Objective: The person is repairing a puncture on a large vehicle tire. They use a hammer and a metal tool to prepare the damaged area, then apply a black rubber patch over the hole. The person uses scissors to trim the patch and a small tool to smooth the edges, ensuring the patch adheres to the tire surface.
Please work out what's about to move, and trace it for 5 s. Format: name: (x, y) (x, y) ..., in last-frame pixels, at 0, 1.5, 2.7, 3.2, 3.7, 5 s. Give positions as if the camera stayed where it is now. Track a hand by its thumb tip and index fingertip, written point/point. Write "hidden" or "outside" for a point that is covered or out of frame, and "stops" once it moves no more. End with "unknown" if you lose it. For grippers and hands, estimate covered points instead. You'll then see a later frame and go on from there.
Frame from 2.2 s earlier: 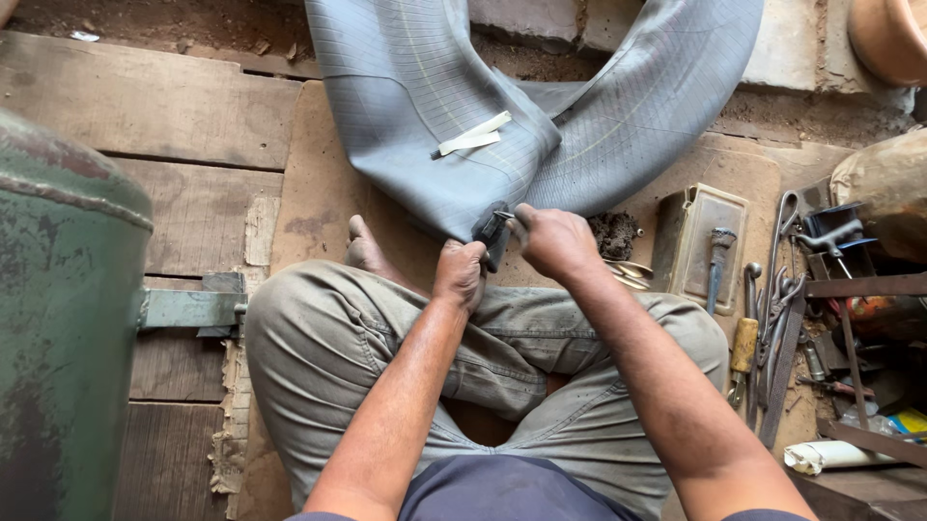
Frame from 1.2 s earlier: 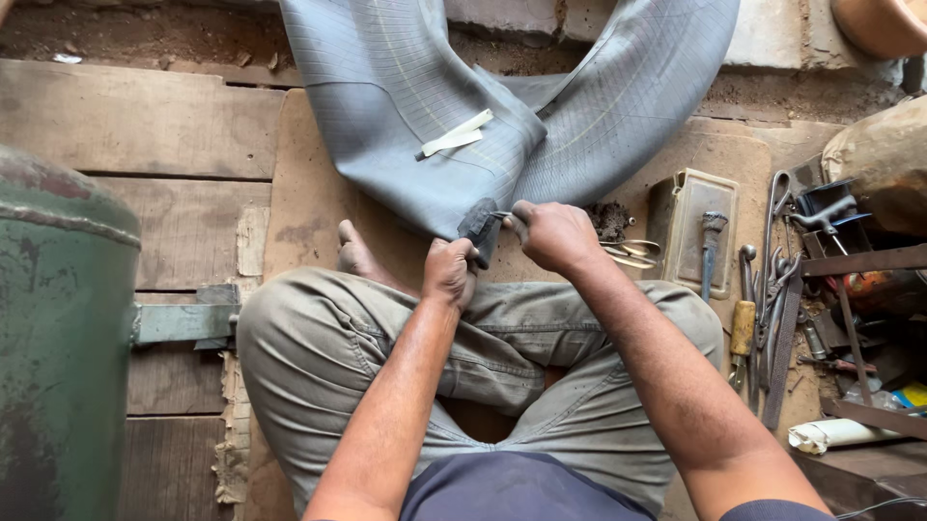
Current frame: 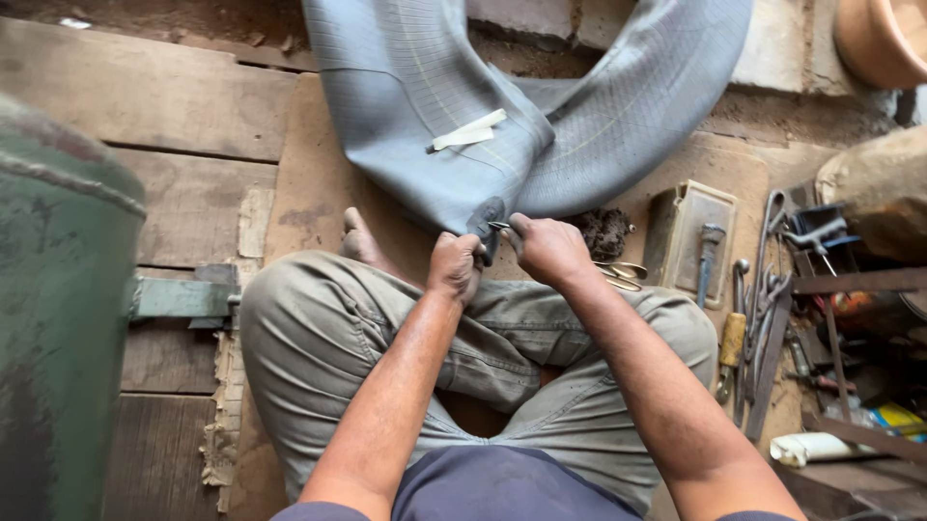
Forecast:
gray rubber inner tube: (481, 153) (449, 141) (480, 141) (479, 148) (480, 152) (479, 157)
rubber patch strip with white backing: (468, 132) (465, 117) (511, 214) (515, 238) (510, 223) (493, 223)
left hand: (481, 241)/(480, 246) (431, 198)/(445, 218) (467, 201)/(444, 175) (459, 201)/(446, 190) (475, 250)/(466, 239) (478, 247)/(471, 235)
right hand: (503, 232)/(517, 232) (468, 130)/(473, 123) (521, 226)/(528, 195) (517, 213)/(516, 200) (507, 230)/(500, 222) (496, 230)/(487, 225)

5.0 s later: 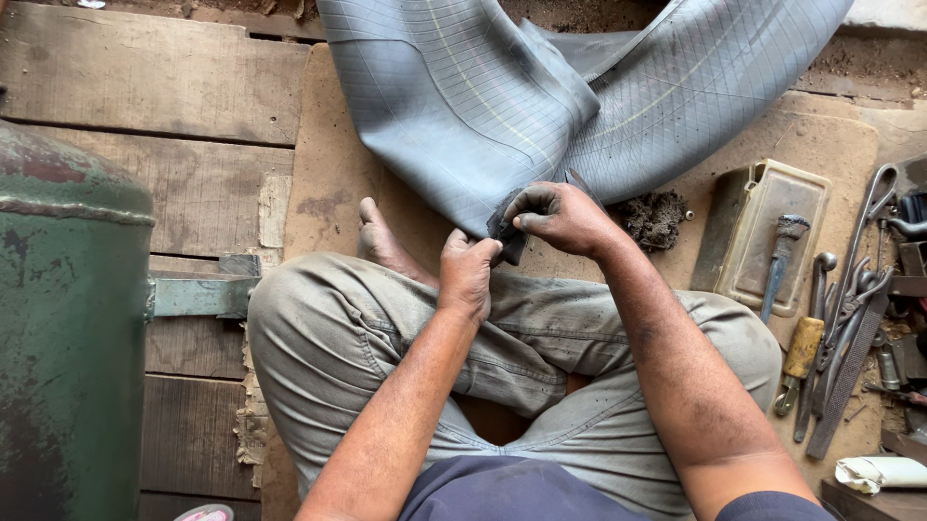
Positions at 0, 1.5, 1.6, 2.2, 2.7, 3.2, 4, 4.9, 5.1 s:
rubber patch strip with white backing: (513, 221) (509, 220) (508, 220) (507, 221) (515, 218) (529, 206) (532, 206) (524, 207) (524, 205)
left hand: (499, 242)/(491, 226) (484, 241)/(483, 238) (484, 242)/(483, 239) (499, 238)/(491, 229) (501, 233)/(491, 225) (504, 233)/(490, 223) (519, 227)/(506, 200) (516, 225)/(511, 207) (514, 225)/(515, 216)
right hand: (518, 225)/(508, 218) (516, 223)/(508, 218) (516, 223)/(508, 218) (516, 224)/(507, 218) (524, 227)/(520, 211) (542, 197)/(542, 190) (538, 196)/(541, 189) (532, 200)/(535, 192) (531, 199)/(535, 191)

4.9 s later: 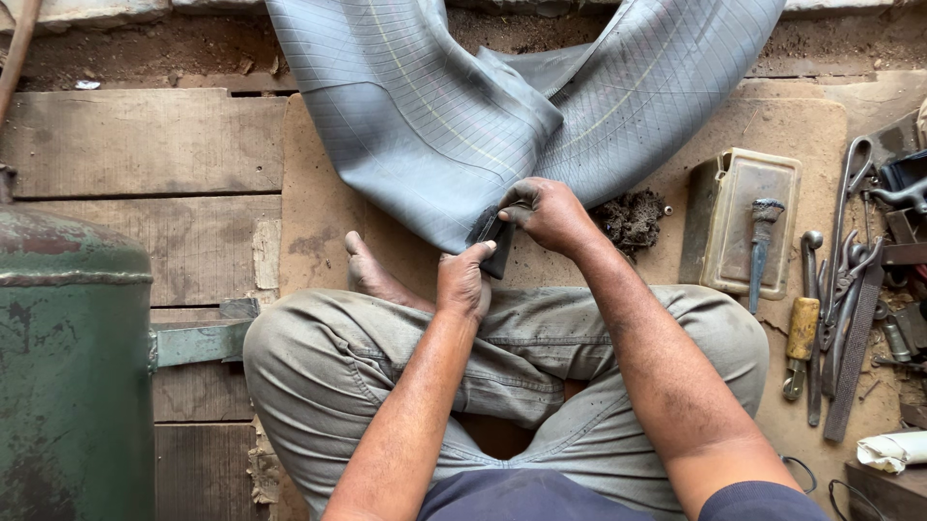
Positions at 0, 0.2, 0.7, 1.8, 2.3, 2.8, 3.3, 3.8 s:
rubber patch strip with white backing: (495, 224) (495, 223) (498, 219) (512, 207) (519, 193) (515, 189) (513, 184) (508, 183)
brass-handled scissors: (539, 194) (539, 194) (539, 194) (539, 194) (539, 194) (582, 236) (558, 225) (564, 217)
left hand: (491, 242)/(485, 227) (491, 243)/(491, 234) (491, 243)/(492, 231) (485, 211)/(468, 163) (498, 209)/(499, 162) (495, 209)/(496, 161) (495, 204)/(494, 159) (491, 203)/(488, 158)
right hand: (502, 217)/(504, 209) (500, 217)/(504, 208) (502, 216)/(504, 206) (511, 209)/(512, 203) (578, 214)/(584, 197) (606, 283)/(618, 276) (576, 262)/(576, 256) (560, 257)/(576, 251)

